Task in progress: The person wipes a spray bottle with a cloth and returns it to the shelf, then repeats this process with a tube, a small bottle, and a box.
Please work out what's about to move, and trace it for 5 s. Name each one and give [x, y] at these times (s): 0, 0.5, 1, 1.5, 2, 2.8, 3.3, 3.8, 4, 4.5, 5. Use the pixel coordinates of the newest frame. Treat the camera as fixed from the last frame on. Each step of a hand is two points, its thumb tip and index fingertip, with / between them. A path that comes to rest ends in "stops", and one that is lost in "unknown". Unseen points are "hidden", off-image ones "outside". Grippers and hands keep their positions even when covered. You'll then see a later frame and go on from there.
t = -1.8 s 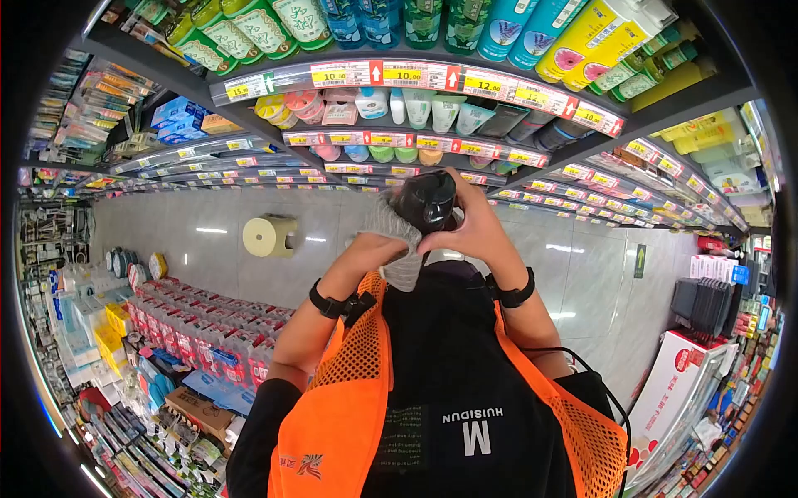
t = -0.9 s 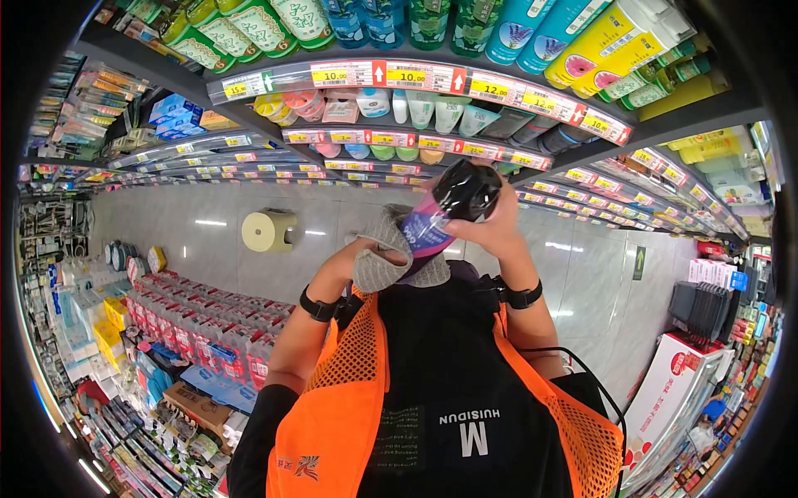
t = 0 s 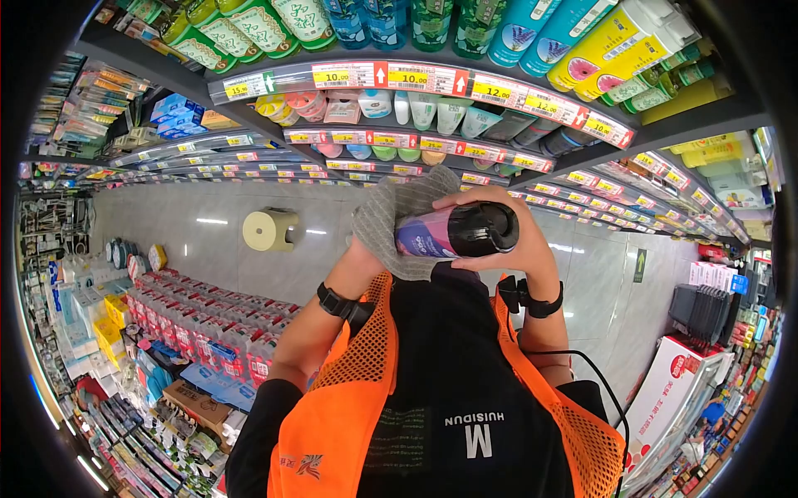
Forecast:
purple spray can with black cap: [451, 232] [449, 228] [450, 220] [483, 193] [462, 176] [464, 163] hidden hidden hidden hidden hidden
gray striped cloth: [387, 218] [385, 226] [383, 226] [353, 233] [347, 252] [351, 241] [347, 244] [348, 246] [350, 244] stops
left hand: [385, 193]/[416, 185] [406, 203]/[421, 191] [395, 211]/[402, 197] [329, 209]/[364, 207] [323, 235]/[348, 229] [345, 232]/[354, 219] [341, 233]/[354, 221] [335, 233]/[351, 223] [342, 232]/[357, 222] [341, 234]/[354, 225] [347, 236]/[359, 228]
right hand: [457, 264]/[459, 203] [448, 257]/[451, 199] [449, 249]/[458, 190] [479, 207]/[495, 172] [458, 184]/[467, 160] [454, 166]/[465, 160] [450, 155]/[463, 144] [458, 161]/[469, 154] [451, 158]/[461, 152] [486, 167]/[497, 163] [483, 156]/[495, 142]

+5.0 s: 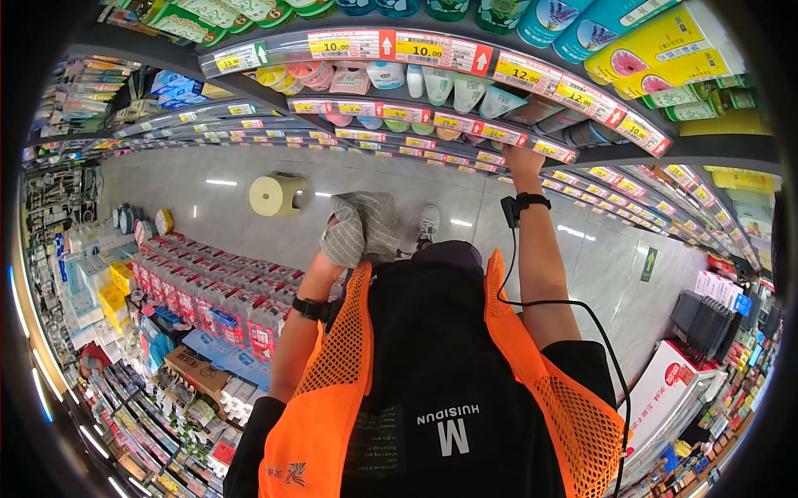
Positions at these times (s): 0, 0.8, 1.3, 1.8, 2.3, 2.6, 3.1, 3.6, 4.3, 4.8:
gray striped cloth: [358, 227] [362, 227] [370, 198] [408, 207] [370, 221] [372, 234] [353, 245] [371, 278] [373, 291] [373, 283]
pink spray can: hidden [508, 155] [504, 187] [442, 222] [448, 225] [425, 248] [384, 268] [406, 280] [424, 280] [421, 271]
left hand: [349, 215]/[363, 205] [352, 214]/[369, 205] [340, 209]/[357, 200] [404, 253]/[433, 206] [390, 280]/[407, 202] [392, 270]/[405, 219] [374, 282]/[394, 242] [376, 263]/[393, 234] [383, 277]/[403, 239] [378, 264]/[399, 237]
right hand: [502, 137]/[516, 124] [505, 163]/[521, 147] [500, 198]/[523, 171] [435, 239]/[486, 168] [410, 240]/[446, 183] [425, 269]/[424, 202] [398, 303]/[385, 219] [414, 318]/[430, 227] [433, 314]/[447, 231] [425, 303]/[444, 221]

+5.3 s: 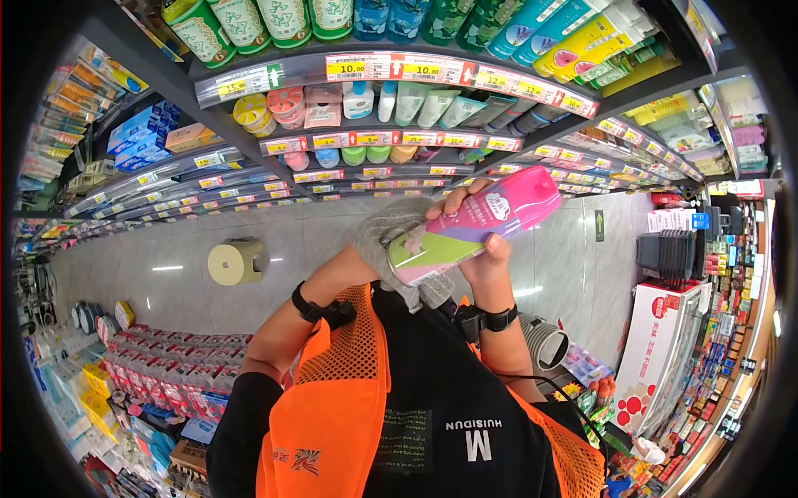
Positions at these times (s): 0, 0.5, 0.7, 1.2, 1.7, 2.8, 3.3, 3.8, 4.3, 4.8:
gray striped cloth: [393, 255] [395, 265] [394, 254] [393, 276] [389, 231] [390, 226] [388, 210] [388, 227] [396, 224] [389, 221]
pink spray can: [474, 225] [472, 223] [472, 229] [427, 255] [445, 222] [445, 214] [449, 214] [421, 244] [429, 257] [431, 249]
left hand: [417, 256]/[426, 222] [396, 262]/[412, 239] [388, 286]/[410, 253] [407, 308]/[435, 252] [436, 271]/[448, 199] [433, 260]/[435, 201] [418, 241]/[419, 195] [425, 283]/[426, 218] [424, 255]/[426, 229] [416, 242]/[423, 223]
right hand: [492, 240]/[471, 187] [506, 229]/[469, 185] [480, 247]/[447, 200] [422, 306]/[396, 236] [420, 264]/[431, 197] [419, 260]/[428, 191] [420, 251]/[439, 185] [407, 285]/[403, 228] [404, 280]/[402, 216] [414, 273]/[413, 218]

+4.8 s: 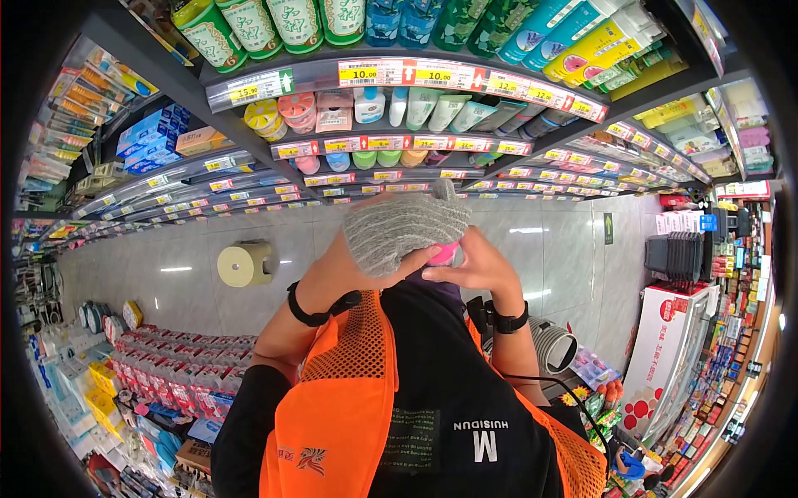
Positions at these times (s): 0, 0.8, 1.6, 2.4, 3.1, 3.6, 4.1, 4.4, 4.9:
gray striped cloth: [403, 227] [427, 226] [407, 230] [398, 201] [398, 199] [402, 204] [427, 212] [423, 209] [410, 211]
pink spray can: [444, 254] [448, 254] [441, 249] [423, 239] [441, 228] [460, 225] [461, 219] [435, 235] [419, 227]
left hand: [429, 248]/[436, 229] [437, 255]/[455, 218] [422, 247]/[428, 214] [419, 231]/[421, 202] [391, 206]/[400, 189] [379, 204]/[397, 194] [432, 280]/[449, 230] [438, 243]/[445, 193] [397, 193]/[415, 190]
right hand: [427, 278]/[425, 224] [436, 263]/[439, 216] [424, 272]/[430, 224] [415, 270]/[426, 220] [436, 244]/[438, 209] [496, 207]/[449, 199] [478, 210]/[450, 196] [425, 236]/[423, 203] [410, 246]/[416, 200]

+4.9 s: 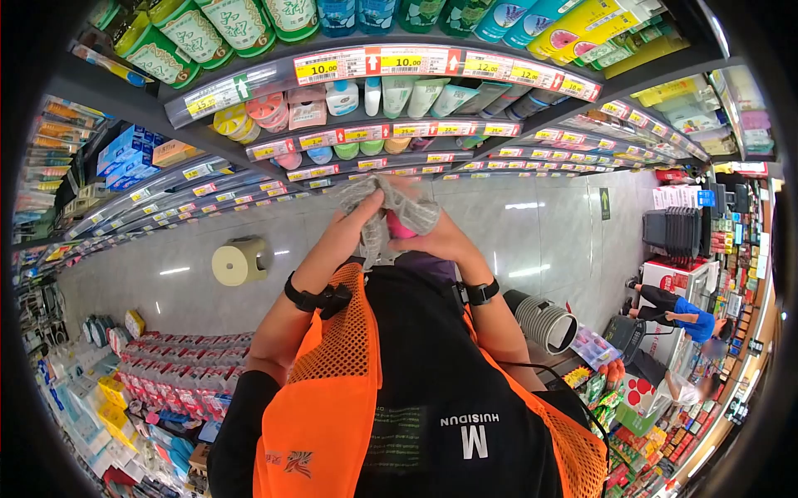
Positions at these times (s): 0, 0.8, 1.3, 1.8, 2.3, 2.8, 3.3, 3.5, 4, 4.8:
gray striped cloth: [389, 209] [386, 197] [400, 191] [399, 193] [395, 204] [383, 218] [369, 221] [372, 219] [365, 215] [355, 210]
pink spray can: [400, 224] [452, 151] hidden hidden hidden hidden hidden hidden hidden hidden
silver-gray tube with red stripe: [504, 101] [504, 101] [504, 101] [504, 101] [504, 101] [504, 101] [504, 101] [504, 101] [508, 119] [520, 134]
left hand: [373, 192]/[393, 185] [380, 185]/[390, 184] [395, 176]/[401, 178] [394, 177]/[402, 179] [389, 187]/[399, 188] [375, 198]/[388, 198] [362, 204]/[376, 202] [365, 204]/[379, 202] unknown
right hand: [392, 245]/[396, 195] [439, 158]/[452, 137] [446, 131]/[449, 122] [442, 143]/[448, 132] [492, 152]/[495, 143] [520, 102]/[531, 94] [523, 107]/[534, 97] [525, 109]/[535, 94] [514, 133]/[520, 113] [549, 146]/[541, 145]

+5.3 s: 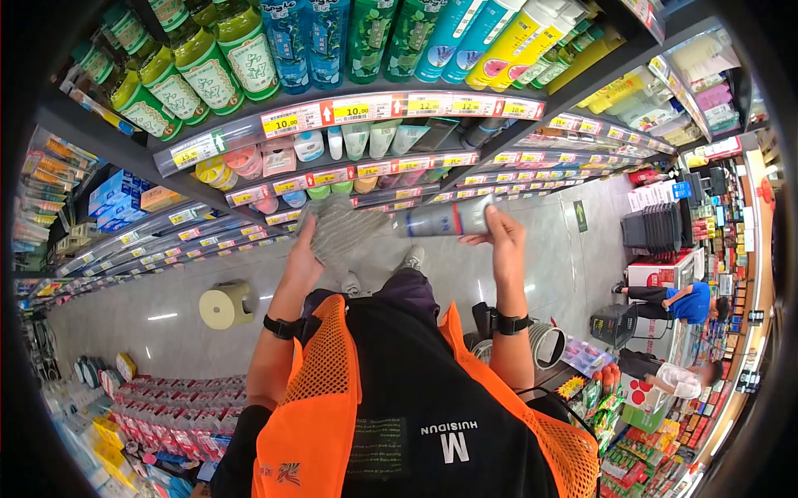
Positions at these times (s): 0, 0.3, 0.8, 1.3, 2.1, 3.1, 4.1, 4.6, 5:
gray striped cloth: [344, 232] [378, 239] [385, 265] [384, 232] [361, 263] [368, 264] [363, 271] [338, 278] [344, 294]
silver-gray tube with red stripe: [443, 220] [422, 233] [410, 234] [417, 222] [398, 240] [379, 258] [387, 253] stops
left hand: [308, 216]/[331, 212] [374, 251]/[385, 227] [389, 286]/[393, 241] [386, 266]/[371, 228] [373, 278]/[368, 245] [378, 286]/[375, 256] [366, 297]/[371, 259] [340, 270]/[344, 249] [354, 293]/[363, 268]
right hand: [491, 208]/[473, 216] [436, 218]/[423, 234] [414, 223]/[406, 243] [441, 204]/[426, 225] [447, 211]/[423, 224] [375, 259]/[381, 260] [398, 245]/[395, 248] [421, 232]/[406, 244] [426, 225]/[409, 234]

